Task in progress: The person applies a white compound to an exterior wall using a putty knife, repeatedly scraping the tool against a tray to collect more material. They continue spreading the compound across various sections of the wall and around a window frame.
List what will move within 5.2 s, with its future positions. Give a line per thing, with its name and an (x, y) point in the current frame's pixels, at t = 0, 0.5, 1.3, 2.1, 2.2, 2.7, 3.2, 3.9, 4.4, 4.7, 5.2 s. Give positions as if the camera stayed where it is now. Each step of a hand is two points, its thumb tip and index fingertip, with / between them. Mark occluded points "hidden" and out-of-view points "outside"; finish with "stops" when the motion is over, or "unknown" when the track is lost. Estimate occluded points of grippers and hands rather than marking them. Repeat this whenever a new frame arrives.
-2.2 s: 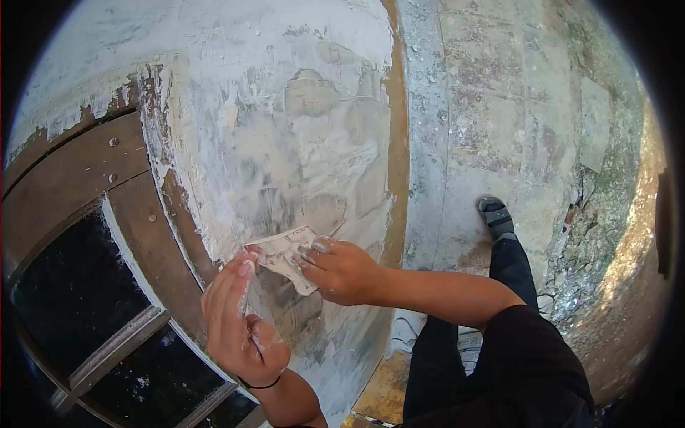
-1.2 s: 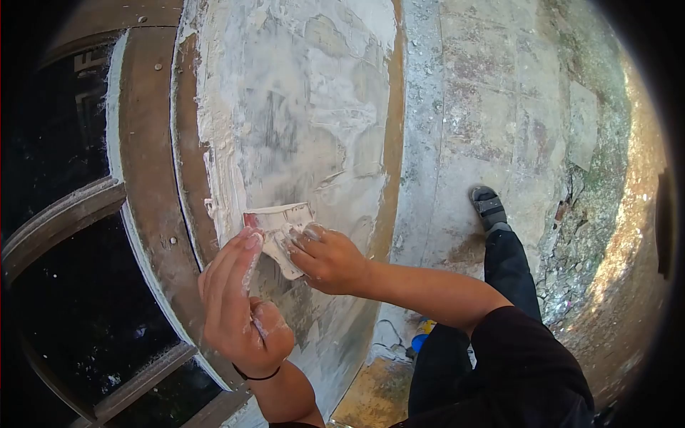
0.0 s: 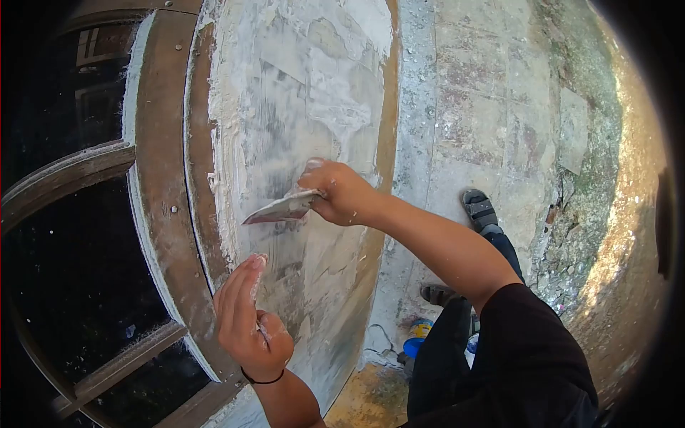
red putty knife coated in white compound: (283, 209) (314, 55) (292, 333) (287, 306) (288, 307) (303, 336) (290, 311) (309, 344) (301, 310) (375, 336) hidden
left hand: (263, 308)/(255, 266) (255, 285)/(249, 238) (266, 397)/(258, 376) (274, 393)/(265, 374) (276, 395)/(268, 376) (285, 398)/(276, 377) (279, 390)/(272, 367) (271, 391)/(264, 371) (281, 386)/(276, 361) (327, 414)/(340, 374) unknown
right hand: (315, 200)/(303, 197) (340, 62)/(332, 51) (321, 338)/(307, 334) (303, 328)/(290, 320) (303, 330)/(290, 321) (325, 336)/(321, 336) (307, 296)/(304, 297) (333, 350)/(319, 348) (322, 333)/(309, 322) (384, 346)/(373, 333) unknown

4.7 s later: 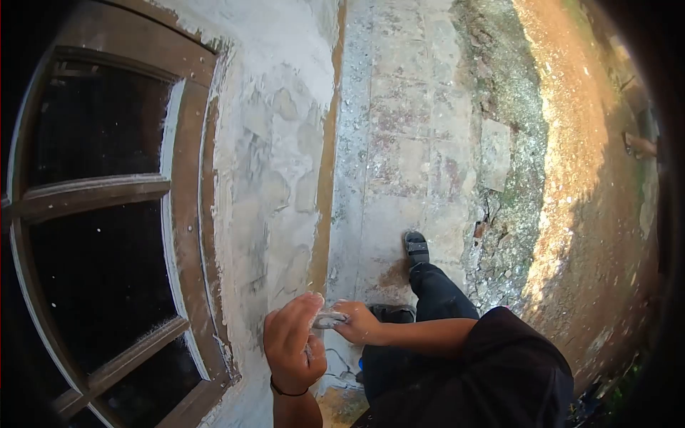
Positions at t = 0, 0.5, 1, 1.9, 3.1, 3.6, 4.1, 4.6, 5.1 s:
red putty knife coated in white compound: (327, 319) hidden hidden hidden outside stops

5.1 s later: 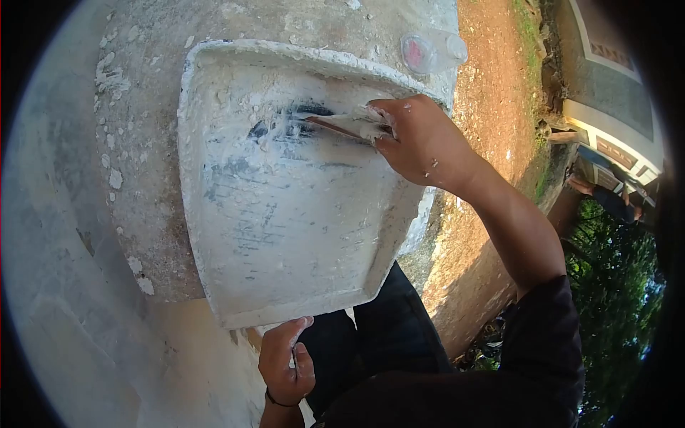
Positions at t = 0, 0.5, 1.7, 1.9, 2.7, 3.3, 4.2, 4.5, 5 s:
red putty knife coated in white compound: (349, 127) (356, 128) (306, 246) (298, 277) (338, 416) outside outside outside outside
white-coated rectangular tray: (298, 182) (295, 180) (268, 214) (267, 220) (318, 246) stops
left hand: (300, 342)/(301, 322) (296, 346)/(295, 324) (277, 371)/(272, 350) (283, 377)/(276, 357) outside outside outside outside outside
right hand: (383, 140)/(374, 121) (390, 129)/(384, 112) (323, 276)/(322, 258) (317, 305)/(311, 290) (351, 419)/(322, 404) outside outside outside outside

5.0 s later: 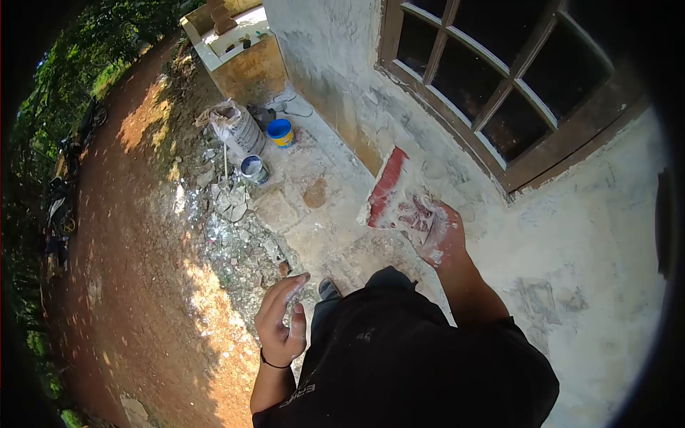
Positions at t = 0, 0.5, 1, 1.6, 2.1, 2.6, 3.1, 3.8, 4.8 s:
red putty knife coated in white compound: (398, 199) (338, 131) (334, 84) (322, 88) (350, 117) (355, 114) (364, 109) (357, 99) (368, 105)
left hand: (297, 303)/(300, 281) (262, 122)/(273, 113) (284, 55)/(294, 54) (302, 49)/(310, 53) (325, 76)/(333, 81) (336, 85)/(340, 91) (328, 86)/(333, 92) (322, 79)/(328, 89) (318, 83)/(324, 93)
right hand: (431, 199)/(412, 191) (354, 132)/(351, 130) (342, 88)/(343, 91) (319, 93)/(326, 95) (347, 121)/(350, 122) (350, 114)/(353, 115) (356, 101)/(360, 107) (345, 93)/(354, 99) (354, 99)/(362, 104)

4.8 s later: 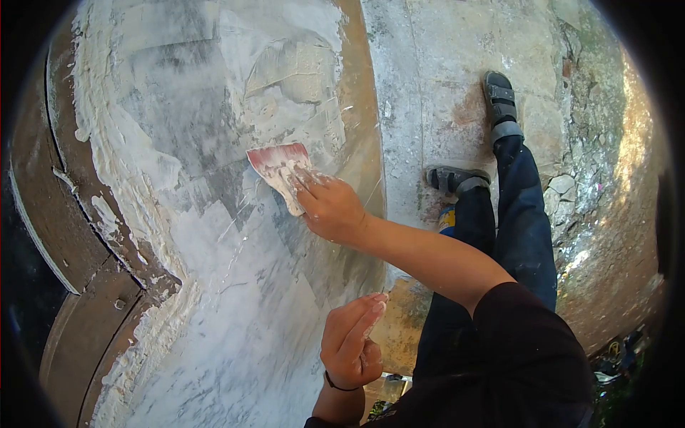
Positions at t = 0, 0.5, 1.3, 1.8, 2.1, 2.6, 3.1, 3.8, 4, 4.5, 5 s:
red putty knife coated in white compound: (283, 171) (309, 211) (310, 187) (312, 236) (269, 199) (273, 186) (289, 205) (298, 256) (303, 206) (295, 252) (274, 253)
left hand: (365, 339)/(377, 305) (355, 332)/(370, 293) (355, 333)/(370, 297) (353, 336)/(367, 305) (351, 341)/(359, 314) (311, 317)/(294, 277) (252, 318)/(232, 278) (251, 311)/(230, 272) (248, 314)/(228, 275) (260, 329)/(228, 278) (262, 335)/(225, 284)
right hand: (309, 207)/(296, 182) (346, 224)/(327, 211) (336, 229)/(323, 204) (342, 264)/(322, 246) (296, 235)/(279, 215) (300, 224)/(288, 202) (323, 195)/(305, 189) (327, 281)/(307, 264) (331, 243)/(314, 217) (325, 280)/(308, 258) (305, 282)/(286, 259)

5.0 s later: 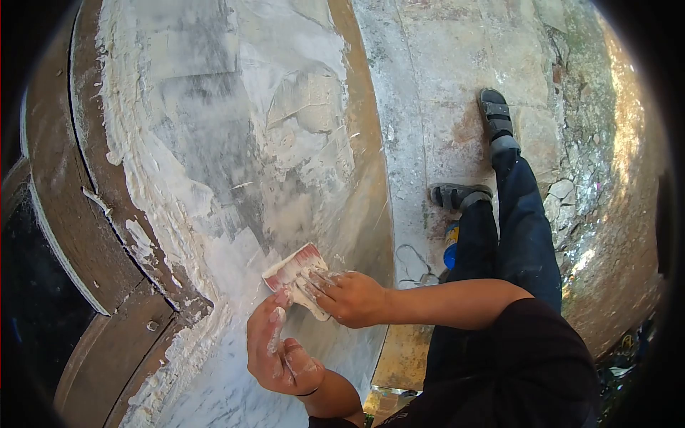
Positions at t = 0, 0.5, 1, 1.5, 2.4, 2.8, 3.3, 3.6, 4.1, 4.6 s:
red putty knife coated in white compound: (299, 275) (282, 263) (273, 231) (264, 195) (287, 148) (327, 279) (309, 294) (294, 186) (328, 236) (289, 268)
left hand: (297, 349)/(266, 303) (296, 358)/(259, 315) (302, 366)/(268, 323) (306, 370)/(273, 332) (305, 371)/(282, 334) (320, 366)/(299, 326) (323, 375)/(296, 339) (316, 382)/(289, 349) (312, 377)/(287, 341) (306, 381)/(277, 353)
right hand: (329, 301)/(310, 280) (313, 295)/(296, 278) (303, 271)/(289, 254) (298, 237)/(286, 217) (316, 175)/(314, 169) (353, 300)/(341, 284) (336, 316)/(322, 301) (324, 236)/(318, 216) (355, 269)/(346, 253) (331, 288)/(311, 272)

